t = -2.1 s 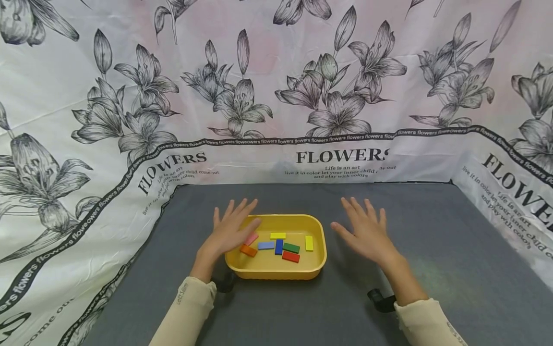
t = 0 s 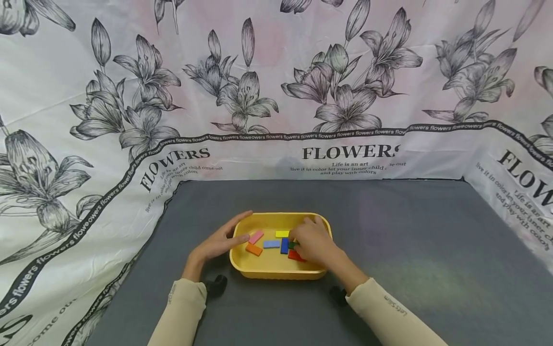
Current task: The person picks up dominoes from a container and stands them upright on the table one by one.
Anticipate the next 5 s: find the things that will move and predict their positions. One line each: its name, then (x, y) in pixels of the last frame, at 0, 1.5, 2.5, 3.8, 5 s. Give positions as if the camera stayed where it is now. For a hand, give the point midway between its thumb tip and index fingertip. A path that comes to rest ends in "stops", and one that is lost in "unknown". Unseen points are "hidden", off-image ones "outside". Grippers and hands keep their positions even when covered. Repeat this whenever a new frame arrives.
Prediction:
green domino: (292, 245) (314, 216) (353, 228) (351, 234) (351, 235)
right hand: (295, 245) (316, 215) (354, 231) (354, 235) (353, 213)

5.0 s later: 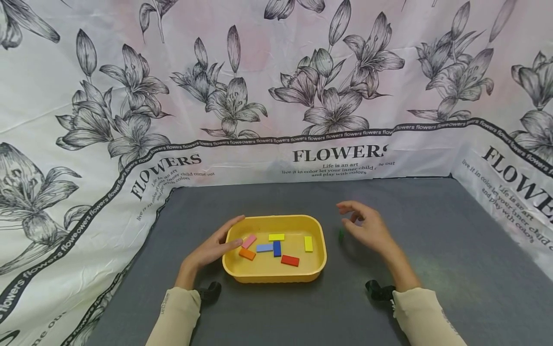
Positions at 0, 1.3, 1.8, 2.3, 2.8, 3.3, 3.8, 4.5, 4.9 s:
red domino: (290, 260) (290, 260) (285, 260) (285, 260) (286, 257) (287, 258) (285, 250) (297, 226) (315, 216)
right hand: (343, 213) (295, 236) (286, 254) (288, 258) (290, 260) (289, 258) (283, 252) (298, 227) (317, 216)

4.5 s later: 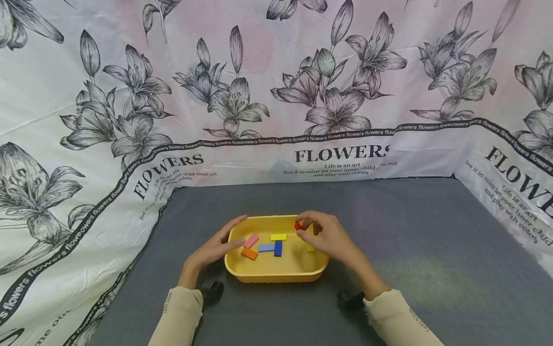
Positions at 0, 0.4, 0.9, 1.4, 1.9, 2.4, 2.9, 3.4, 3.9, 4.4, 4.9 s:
red domino: (299, 226) (317, 216) (346, 208) (355, 217) (351, 231) stops
right hand: (300, 227) (319, 216) (348, 205) (356, 215) (355, 231) (355, 234) (355, 235) (355, 234) (353, 222) (347, 216) (327, 220)

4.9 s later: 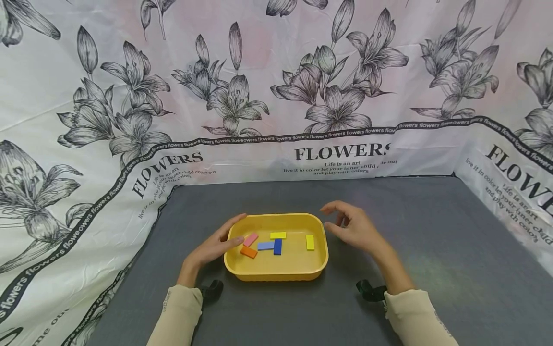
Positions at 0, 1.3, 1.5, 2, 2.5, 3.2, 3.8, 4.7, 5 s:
dark blue domino: (277, 247) (277, 247) (277, 247) (278, 249) (278, 250) (279, 252) (288, 238) (318, 219) (330, 214)
right hand: (327, 219) (291, 239) (286, 245) (280, 247) (278, 251) (280, 254) (288, 239) (319, 220) (331, 215)

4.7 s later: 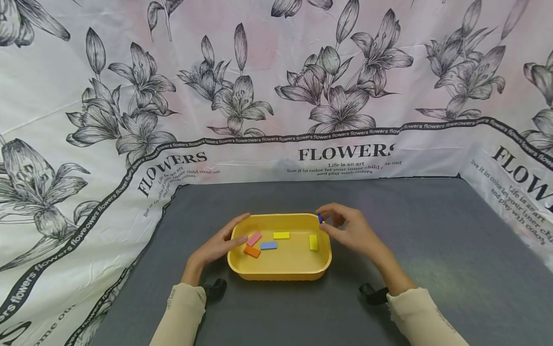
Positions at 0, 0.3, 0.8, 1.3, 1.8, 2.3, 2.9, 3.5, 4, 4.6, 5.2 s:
dark blue domino: (321, 219) (333, 214) (353, 212) (367, 213) (367, 224) (366, 233) stops
right hand: (322, 220) (335, 215) (355, 210) (369, 210) (369, 222) (369, 233) (369, 235) (368, 234) (365, 230) (354, 224) (336, 226)

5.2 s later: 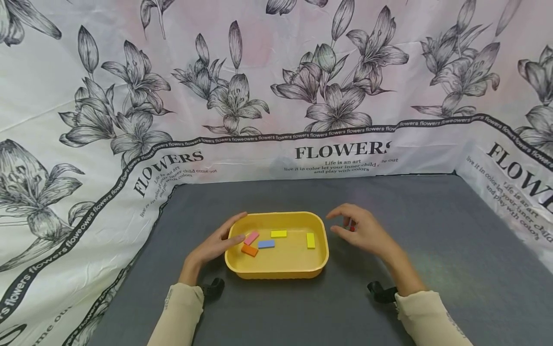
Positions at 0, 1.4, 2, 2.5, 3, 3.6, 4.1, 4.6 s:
yellow domino: (310, 240) (310, 242) (303, 243) (302, 243) (300, 244) (300, 242) (300, 226) (336, 214)
right hand: (333, 224) (311, 238) (305, 239) (304, 241) (303, 241) (302, 241) (302, 227) (338, 213)

